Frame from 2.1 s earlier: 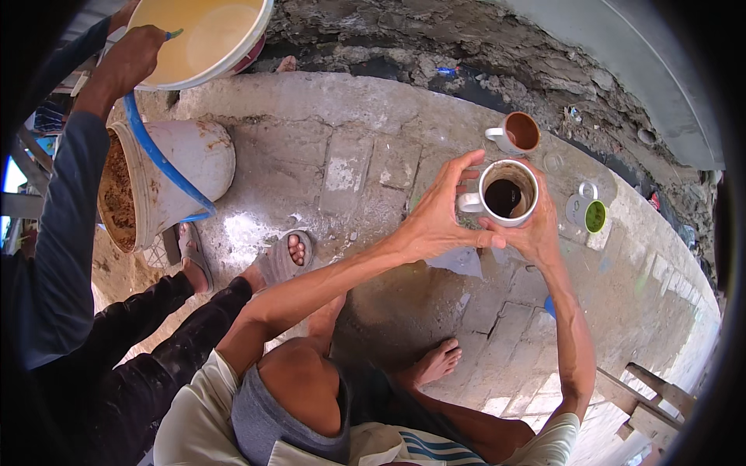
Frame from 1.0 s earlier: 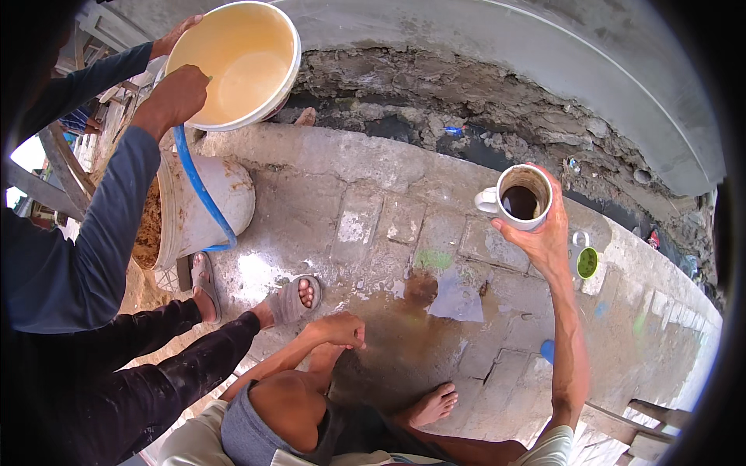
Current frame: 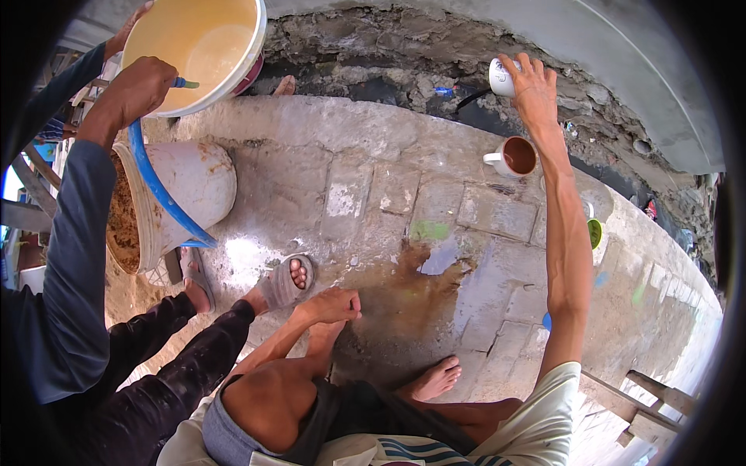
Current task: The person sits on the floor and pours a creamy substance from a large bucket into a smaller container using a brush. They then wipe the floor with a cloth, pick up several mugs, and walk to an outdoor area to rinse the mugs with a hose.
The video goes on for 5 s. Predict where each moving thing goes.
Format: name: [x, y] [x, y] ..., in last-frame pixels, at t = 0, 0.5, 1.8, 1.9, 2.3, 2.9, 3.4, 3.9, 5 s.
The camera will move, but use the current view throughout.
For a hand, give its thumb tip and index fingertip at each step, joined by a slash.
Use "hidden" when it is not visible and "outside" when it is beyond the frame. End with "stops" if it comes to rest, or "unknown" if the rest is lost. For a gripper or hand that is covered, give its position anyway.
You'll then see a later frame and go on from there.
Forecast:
white mug with coffee residue: [505, 77] [525, 83] [541, 90] [536, 89] [540, 94] stops
left hand: [358, 317]/[352, 309] [358, 312]/[354, 306] [365, 308]/[364, 309] [362, 306]/[360, 307] [368, 290]/[368, 293] [360, 325]/[349, 327] [364, 318]/[358, 315] [363, 322]/[358, 316] [361, 327]/[357, 321]
right hand: [523, 88]/[501, 55] [543, 92]/[523, 60] [548, 112]/[545, 67] [544, 112]/[541, 67] [546, 117]/[545, 70] [546, 110]/[553, 71] [542, 109]/[556, 71] [540, 108]/[555, 73] [534, 113]/[554, 77]

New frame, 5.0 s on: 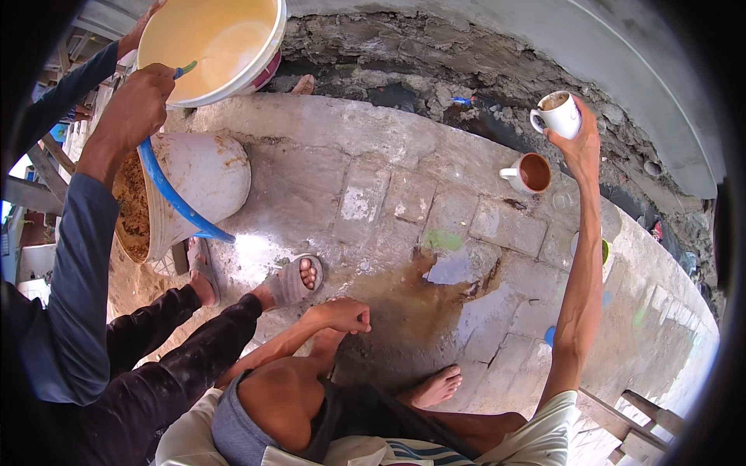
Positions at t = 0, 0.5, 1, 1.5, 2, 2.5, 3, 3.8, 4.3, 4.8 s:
white mug with coffee residue: [559, 115] [555, 112] [542, 112] [533, 116] [531, 117] [528, 121] [528, 124] [522, 124] [519, 126] [514, 125]
left hand: [366, 331]/[362, 325] [363, 336]/[363, 333] [364, 334]/[355, 331] [360, 337]/[349, 333] [360, 336]/[347, 335] [363, 335]/[351, 333] [352, 313]/[340, 311] [360, 329]/[352, 324] [370, 330]/[363, 324] [364, 322]/[355, 320]
right hand: [551, 130]/[572, 96] [541, 130]/[566, 90] [531, 133]/[554, 85] [523, 138]/[544, 86] [518, 140]/[540, 88] [517, 143]/[534, 93] [517, 146]/[533, 95] [513, 146]/[528, 95] [509, 150]/[524, 98] [507, 149]/[520, 96]

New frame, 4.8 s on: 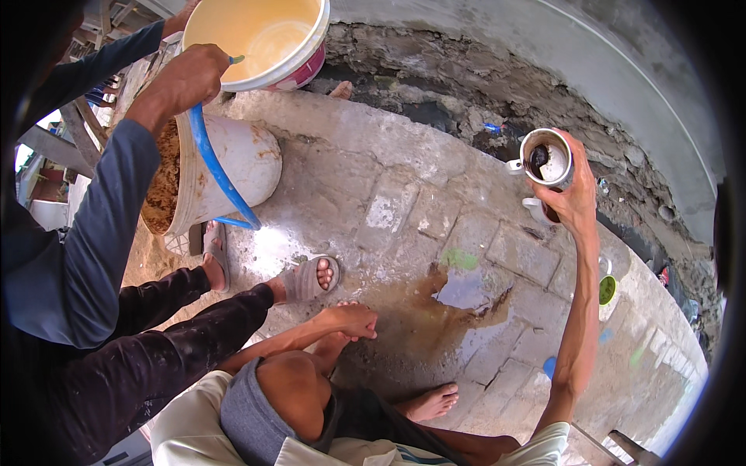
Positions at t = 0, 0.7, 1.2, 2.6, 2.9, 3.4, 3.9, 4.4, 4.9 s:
white mug with coffee residue: [547, 158] [545, 161] [545, 164] [513, 158] [501, 154] [497, 161] [490, 172] [496, 181] [498, 184]
right hand: [537, 180]/[556, 132] [535, 182]/[552, 136] [534, 185]/[551, 138] [506, 190]/[525, 142] [495, 186]/[514, 134] [493, 193]/[506, 140] [488, 202]/[497, 149] [497, 207]/[504, 159] [499, 210]/[504, 160]

